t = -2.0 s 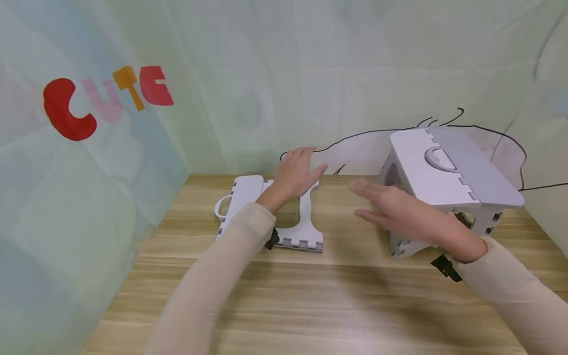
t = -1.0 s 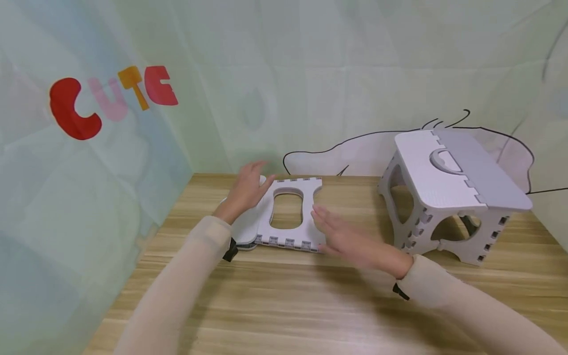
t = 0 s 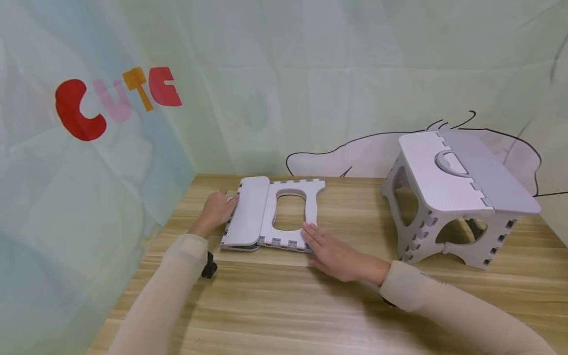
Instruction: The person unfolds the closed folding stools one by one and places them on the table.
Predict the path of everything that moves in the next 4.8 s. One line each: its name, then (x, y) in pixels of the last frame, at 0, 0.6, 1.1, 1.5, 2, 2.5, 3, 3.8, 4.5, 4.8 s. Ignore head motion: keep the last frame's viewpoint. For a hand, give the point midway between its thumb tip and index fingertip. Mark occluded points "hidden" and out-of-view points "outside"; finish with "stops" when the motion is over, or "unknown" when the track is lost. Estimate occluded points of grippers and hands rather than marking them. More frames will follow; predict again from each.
small white folding stool: (272, 214) (272, 214) (271, 214) (271, 213) (270, 212) (271, 208) (273, 204) (281, 198) (297, 193) (303, 191)
left hand: (222, 193) (221, 201) (218, 199) (216, 198) (215, 192) (215, 185) (216, 175) (223, 160) (244, 143) (254, 137)

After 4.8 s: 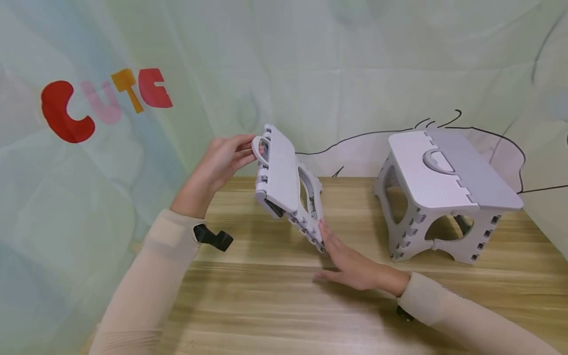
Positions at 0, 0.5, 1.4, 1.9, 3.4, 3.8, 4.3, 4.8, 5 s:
small white folding stool: (291, 189) (301, 186) (317, 184) (327, 184) stops
left hand: (245, 138) (265, 130) (299, 123) (316, 121) (324, 122) (317, 122) (300, 135) (288, 171) (293, 184)
right hand: (307, 246) (311, 243) (316, 240) (320, 239) (321, 221) stops

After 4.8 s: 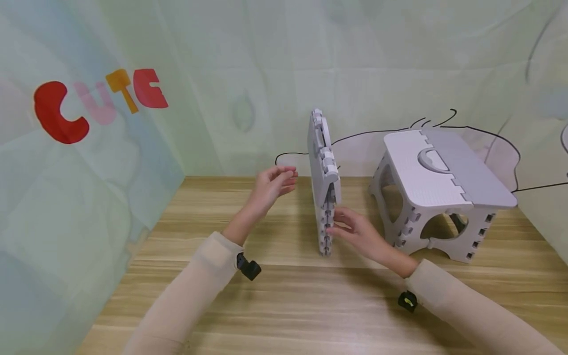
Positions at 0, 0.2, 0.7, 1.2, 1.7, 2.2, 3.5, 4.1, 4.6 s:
small white folding stool: (324, 183) (324, 183) (324, 184) (324, 183) (323, 184) (322, 184) (315, 186) (311, 186) (308, 187)
left hand: (284, 171) (289, 183) (309, 217) (314, 220) (312, 221) (308, 221) (291, 221) (284, 221) (279, 221)

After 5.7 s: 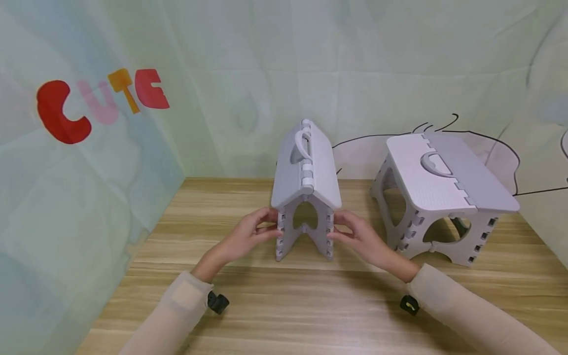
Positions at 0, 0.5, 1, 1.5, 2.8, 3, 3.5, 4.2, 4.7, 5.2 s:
small white folding stool: (305, 191) (303, 192) (301, 192) (299, 194) (296, 195) stops
left hand: (272, 225) (268, 225) (264, 226) (262, 226) (257, 228) (257, 228) (243, 208) (245, 173) (267, 165) (271, 164)
right hand: (316, 226) (316, 227) (315, 227) (314, 228) (314, 229) (314, 230) (326, 214) (326, 175) (301, 162) (294, 161)

